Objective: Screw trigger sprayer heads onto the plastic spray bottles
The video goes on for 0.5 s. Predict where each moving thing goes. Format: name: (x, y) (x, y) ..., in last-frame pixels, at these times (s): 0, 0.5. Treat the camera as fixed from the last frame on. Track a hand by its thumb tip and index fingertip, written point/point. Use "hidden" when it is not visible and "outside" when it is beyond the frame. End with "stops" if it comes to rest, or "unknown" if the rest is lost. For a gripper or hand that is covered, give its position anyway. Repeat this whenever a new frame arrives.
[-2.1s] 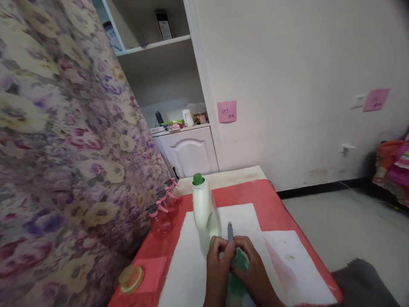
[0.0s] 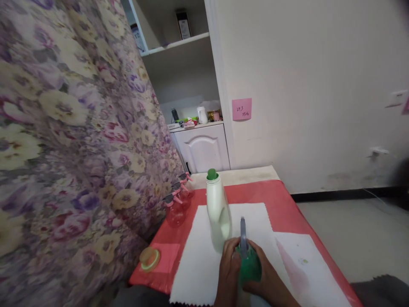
green spray bottle with grey trigger head: (249, 263) (231, 269)
left hand: (239, 253)/(243, 244) (236, 284)/(220, 257)
right hand: (249, 283)/(248, 241) (236, 282)/(239, 258)

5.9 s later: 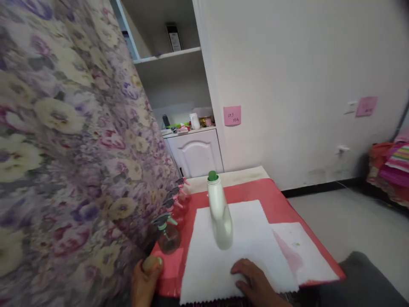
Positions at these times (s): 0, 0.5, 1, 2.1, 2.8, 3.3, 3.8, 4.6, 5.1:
left hand: (158, 260)/(146, 259) (175, 252)/(157, 246) (179, 242)/(155, 242) (155, 269)/(145, 262) (210, 254)/(200, 240) (223, 233)/(217, 225) (225, 229)/(219, 221) (220, 233)/(215, 225) (222, 233)/(216, 226)

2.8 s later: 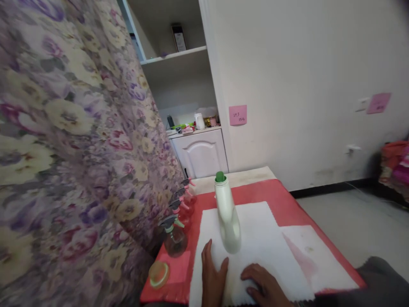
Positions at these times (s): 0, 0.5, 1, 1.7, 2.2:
left hand: (220, 257)/(209, 242) (232, 235)/(225, 227) (234, 231)/(227, 223) (229, 235)/(223, 227) (231, 236)/(225, 228)

